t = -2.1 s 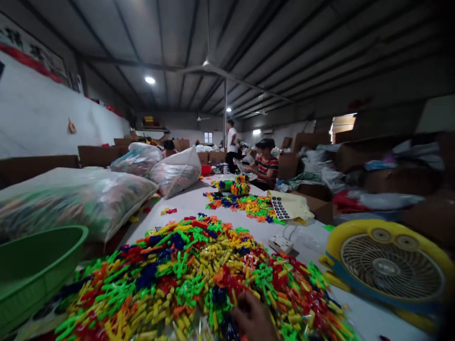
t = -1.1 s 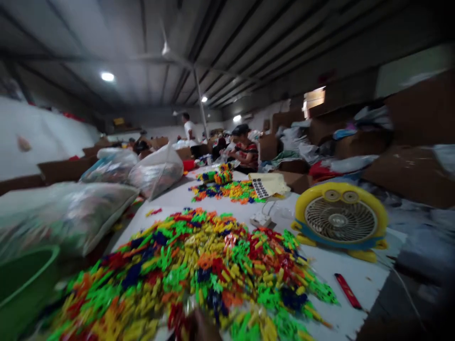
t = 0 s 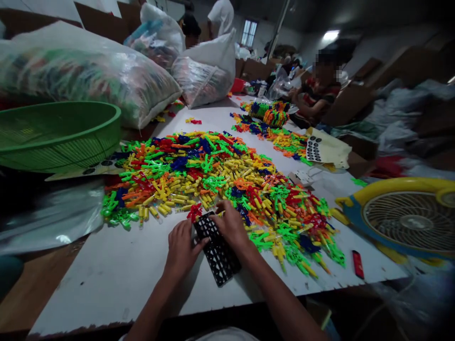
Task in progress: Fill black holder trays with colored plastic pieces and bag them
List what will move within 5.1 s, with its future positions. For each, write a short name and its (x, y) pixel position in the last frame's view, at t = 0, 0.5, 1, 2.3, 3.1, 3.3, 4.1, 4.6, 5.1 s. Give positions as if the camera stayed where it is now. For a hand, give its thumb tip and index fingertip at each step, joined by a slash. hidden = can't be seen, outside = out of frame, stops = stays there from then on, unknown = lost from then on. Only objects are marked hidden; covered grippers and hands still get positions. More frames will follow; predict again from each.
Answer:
black holder tray: (217, 248) (218, 251) (221, 253) (219, 255) (221, 255) (222, 256) (220, 253) (227, 264) (222, 255)
red plastic piece: hidden (254, 196) (226, 207) hidden hidden hidden hidden hidden hidden
green plastic piece: hidden hidden hidden (251, 207) (217, 207) (212, 204) hidden hidden hidden
green plastic piece: hidden hidden hidden hidden hidden hidden (276, 195) (211, 226) hidden
left hand: (205, 236)/(194, 218) (199, 229)/(194, 223) (197, 227)/(197, 226) (206, 207)/(207, 202) (212, 209)/(214, 203) (210, 209)/(210, 200) (222, 205)/(219, 197) (219, 204)/(221, 202) (223, 208)/(218, 202)
right hand: (215, 216)/(217, 209) (262, 206)/(263, 206) (213, 222)/(215, 223) (260, 214)/(258, 212) (211, 219)/(214, 209) (208, 218)/(210, 208) (278, 212)/(280, 207) (199, 239)/(203, 233) (222, 226)/(219, 221)

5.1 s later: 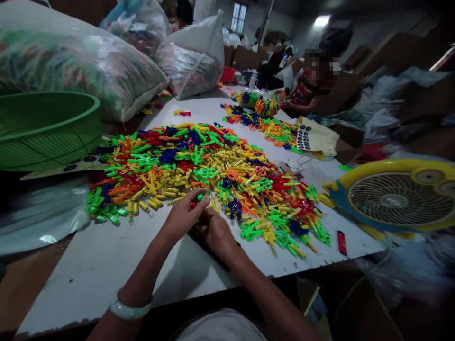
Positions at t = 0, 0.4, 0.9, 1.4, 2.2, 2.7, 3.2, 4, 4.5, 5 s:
green plastic piece: hidden hidden (245, 190) (208, 207) hidden hidden hidden hidden hidden hidden
orange plastic piece: hidden hidden hidden hidden (234, 176) (235, 182) (208, 196) hidden hidden hidden
orange plastic piece: hidden hidden hidden hidden hidden hidden (236, 174) (236, 174) (231, 169) (197, 227)
left hand: (211, 198)/(208, 192) (208, 203)/(205, 194) (202, 199)/(204, 194) (201, 198)/(203, 194) (202, 198)/(201, 194) (202, 198)/(202, 195) (201, 199)/(201, 194) (205, 198)/(203, 195) (201, 197)/(202, 194) (199, 198)/(199, 194)
right hand: (213, 215)/(210, 212) (253, 196)/(247, 189) (252, 201)/(253, 198) (195, 218)/(198, 210) (248, 180)/(241, 178) (236, 193)/(238, 197) (201, 212)/(201, 207) (249, 180)/(244, 178) (231, 184)/(235, 179) (190, 236)/(185, 230)

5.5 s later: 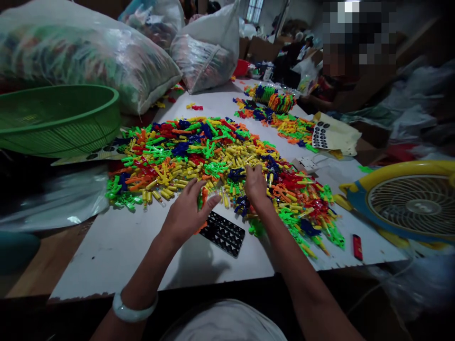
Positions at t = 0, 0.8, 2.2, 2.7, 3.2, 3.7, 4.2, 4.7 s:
black holder tray: (219, 231) (224, 228) (217, 224) (222, 227) (218, 227) (224, 222) (224, 225) (222, 228)
green plastic piece: hidden hidden hidden hidden (227, 192) (218, 220) (216, 226) hidden
green plastic piece: hidden hidden hidden hidden hidden (235, 184) (235, 184) (226, 201)
left hand: (219, 197)/(208, 183) (212, 203)/(207, 188) (211, 194)/(210, 188) (216, 193)/(217, 191) (212, 192)/(214, 189) (216, 193)/(215, 189) (230, 209)/(215, 185) (218, 204)/(215, 189)
right hand: (248, 179)/(241, 174) (208, 222)/(210, 208) (208, 210)/(208, 207) (261, 194)/(258, 190) (217, 213)/(217, 211) (209, 232)/(203, 227) (230, 198)/(234, 196) (212, 215)/(212, 212)

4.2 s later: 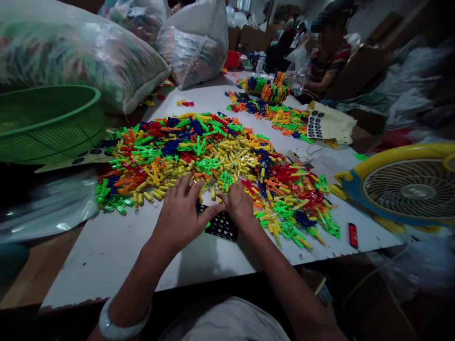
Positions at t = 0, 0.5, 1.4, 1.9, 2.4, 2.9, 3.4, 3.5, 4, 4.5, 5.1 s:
green plastic piece: (226, 180) (217, 198) hidden hidden hidden hidden hidden hidden hidden hidden hidden
yellow plastic piece: hidden hidden hidden hidden hidden hidden (241, 184) (233, 187) (213, 199) (204, 221) (200, 220)
left hand: (220, 206)/(205, 183) (208, 202)/(206, 187) (211, 195)/(210, 186) (212, 197)/(213, 180) (212, 197)/(213, 179) (211, 197)/(213, 189) (210, 196)/(210, 181) (209, 196)/(208, 182) (209, 194)/(209, 184) (208, 196)/(208, 187) (210, 198)/(205, 182)
right hand: (224, 194)/(228, 192) (204, 213)/(205, 210) (260, 195)/(258, 194) (208, 208)/(209, 205) (206, 208)/(208, 205) (224, 191)/(221, 190) (249, 182)/(249, 184) (244, 191)/(244, 192) (211, 217)/(215, 213) (206, 231)/(204, 230) (289, 195)/(287, 191)

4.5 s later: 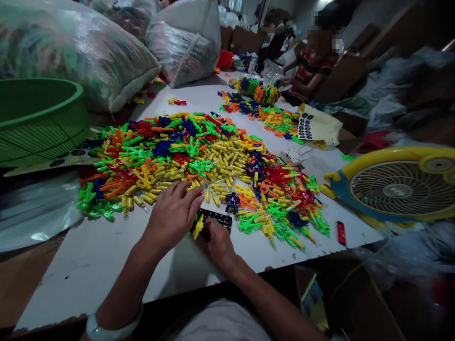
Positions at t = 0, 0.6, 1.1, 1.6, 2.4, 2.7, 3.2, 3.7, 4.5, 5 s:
dark blue plastic piece: hidden hidden hidden hidden (242, 184) (210, 193) hidden hidden hidden hidden
dark blue plastic piece: hidden hidden hidden hidden hidden hidden hidden (237, 174) (203, 209) hidden
left hand: (203, 200)/(202, 189) (205, 201)/(199, 184) (203, 199)/(199, 187) (205, 201)/(201, 192) (204, 200)/(200, 192) (204, 200)/(200, 187) (205, 200)/(207, 183) (204, 199)/(206, 184) (218, 210)/(208, 184) (216, 203)/(209, 183)
right hand: (200, 235)/(198, 234) (283, 195)/(280, 191) (207, 213)/(208, 214) (215, 207)/(213, 204) (247, 200)/(248, 198) (204, 206)/(206, 196) (210, 204)/(208, 202) (233, 188)/(238, 181) (202, 228)/(197, 220) (268, 190)/(271, 188)

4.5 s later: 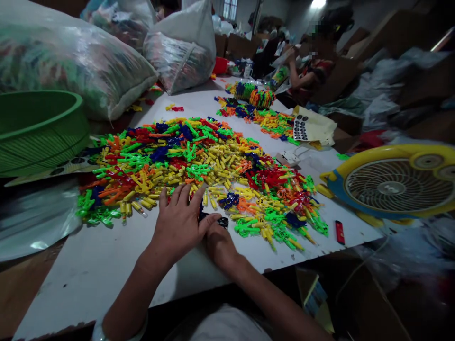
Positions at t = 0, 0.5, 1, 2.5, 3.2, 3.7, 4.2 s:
black holder tray: (211, 222) (210, 227) (204, 229) (210, 225) (210, 230) (213, 226) (213, 226)
red plastic piece: hidden (270, 178) (214, 210) hidden hidden hidden hidden
orange plastic piece: hidden hidden hidden (236, 174) (209, 201) hidden hidden
left hand: (215, 213)/(205, 187) (213, 205)/(206, 186) (208, 204)/(206, 186) (209, 204)/(207, 191) (207, 204)/(207, 189) (208, 206)/(210, 192) (211, 207)/(213, 191)
right hand: (201, 231)/(195, 223) (265, 192)/(268, 190) (203, 225)/(204, 221) (241, 181)/(242, 181) (208, 214)/(205, 211) (264, 184)/(263, 174) (271, 185)/(264, 174)

